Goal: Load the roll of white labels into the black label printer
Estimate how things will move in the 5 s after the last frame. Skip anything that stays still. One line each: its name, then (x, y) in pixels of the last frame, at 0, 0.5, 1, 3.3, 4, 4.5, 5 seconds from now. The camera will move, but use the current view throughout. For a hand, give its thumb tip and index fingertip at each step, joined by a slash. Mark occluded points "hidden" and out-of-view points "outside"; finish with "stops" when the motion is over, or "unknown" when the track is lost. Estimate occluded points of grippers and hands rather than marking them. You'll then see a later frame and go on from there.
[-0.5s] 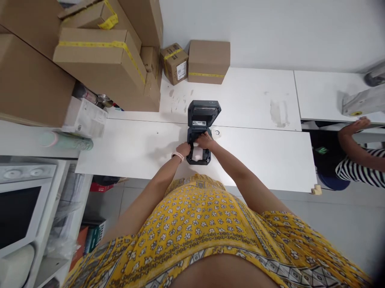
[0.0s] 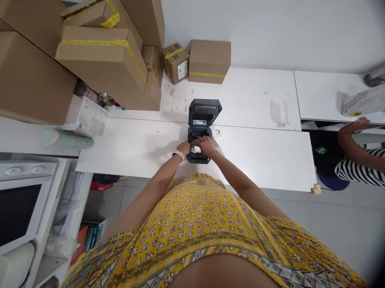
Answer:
black label printer: (200, 133) (200, 133) (199, 132) (201, 143) (201, 136) (200, 142) (199, 145)
right hand: (199, 146)/(193, 141) (203, 160)/(196, 155) (200, 164)/(193, 158) (206, 153)/(213, 141) (200, 149)/(202, 137) (204, 149)/(201, 140) (204, 150)/(201, 141)

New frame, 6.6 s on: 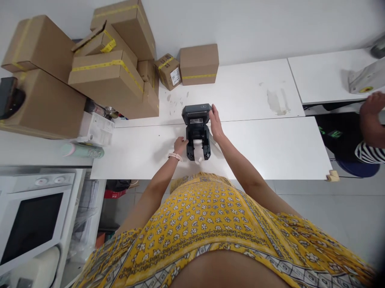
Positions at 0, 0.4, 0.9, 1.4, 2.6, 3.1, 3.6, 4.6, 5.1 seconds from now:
small narrow label roll: (198, 144) (198, 144) (197, 143) (204, 148) (223, 138) (220, 141) stops
large white label roll: (214, 128) (214, 128) (214, 128) (214, 128) (214, 128) (214, 127) (199, 128) (197, 137) (197, 138)
right hand: (211, 114)/(214, 103) (208, 113)/(216, 102) (198, 142)/(197, 142) (204, 151)/(199, 147) (224, 142)/(222, 134) (212, 134)/(215, 125) (199, 139)/(197, 127) (196, 169)/(192, 159) (198, 171)/(193, 162)

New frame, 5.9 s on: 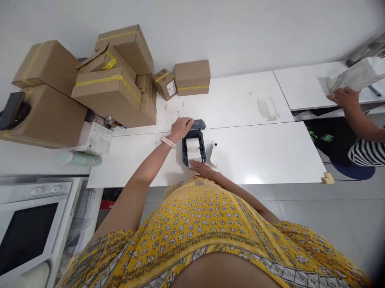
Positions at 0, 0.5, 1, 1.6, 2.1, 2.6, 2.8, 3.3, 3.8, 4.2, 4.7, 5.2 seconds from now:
black label printer: (194, 140) (193, 143) (193, 145) (193, 145) (194, 147) (194, 147) (194, 147) (193, 149) (193, 147) (193, 147) (192, 137) (191, 136)
left hand: (193, 120)/(192, 123) (198, 156)/(196, 146) (196, 164)/(197, 153) (196, 164)/(198, 153) (194, 168)/(193, 173) (198, 172)/(195, 174) (198, 173)/(195, 174) (197, 173)/(194, 175) (184, 154)/(184, 153) (183, 150)/(187, 152) (175, 134)/(176, 131) (183, 152)/(182, 151)
right hand: (194, 177)/(189, 169) (196, 179)/(191, 175) (198, 172)/(198, 175) (198, 150)/(198, 153) (196, 151)/(198, 153) (194, 154)/(198, 154) (194, 154)/(198, 154) (194, 156)/(191, 150) (194, 153)/(196, 144) (197, 152)/(204, 144) (197, 117)/(203, 108) (192, 120)/(199, 106)

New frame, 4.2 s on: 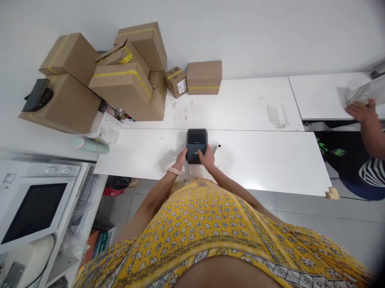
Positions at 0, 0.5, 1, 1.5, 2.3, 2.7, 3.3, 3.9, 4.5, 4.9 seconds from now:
black label printer: (197, 146) (196, 136) stops
small narrow label roll: (218, 146) (218, 146) (218, 146) (218, 146) (218, 146) (218, 146) (219, 147) (201, 144) (196, 149) (197, 149)
large white label roll: hidden (197, 143) (197, 143) (197, 142) (223, 130) (216, 128) (214, 132) stops
left hand: (186, 148)/(190, 150) (181, 130)/(182, 128) (187, 149)/(185, 148) (192, 147)/(190, 147) stops
right hand: (200, 150)/(208, 144) (203, 116)/(210, 108) (199, 119)/(207, 106) (196, 146)/(195, 138) (222, 136)/(223, 125) (213, 134)/(218, 126) (220, 150)/(220, 145) (200, 145)/(199, 142) (194, 149)/(194, 148) (199, 148)/(195, 147)

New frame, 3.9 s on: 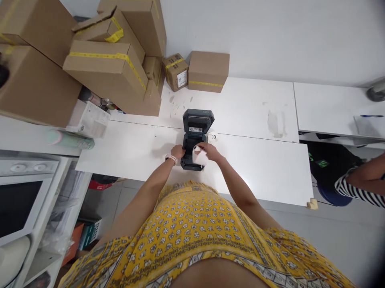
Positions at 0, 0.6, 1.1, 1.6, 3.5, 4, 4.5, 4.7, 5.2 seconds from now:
black label printer: (195, 140) (197, 139) (196, 140) hidden hidden (195, 141) (194, 151) (195, 151) (196, 148)
right hand: (197, 152)/(197, 148) (191, 154)/(190, 151) (196, 153)/(191, 150) (193, 153)/(191, 149) (192, 169)/(193, 154) (210, 112)/(210, 102) (197, 163)/(195, 154) (196, 164)/(195, 154) (194, 165)/(195, 155)

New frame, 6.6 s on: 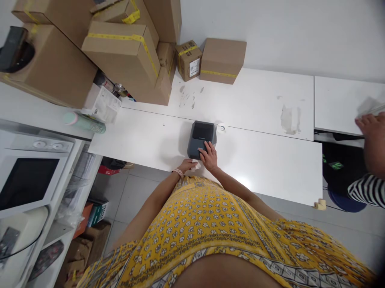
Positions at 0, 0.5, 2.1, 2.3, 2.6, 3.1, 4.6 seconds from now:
black label printer: (201, 140) (202, 140) (201, 137) (202, 137) (202, 134) stops
small narrow label roll: hidden hidden hidden (199, 150) (199, 145) (200, 144) (220, 144)
left hand: (199, 163)/(195, 166) (182, 145)/(186, 146) (193, 141)/(193, 134) (194, 136)/(195, 126) (195, 126)/(199, 118) (196, 125)/(200, 116) (197, 141)/(191, 138)

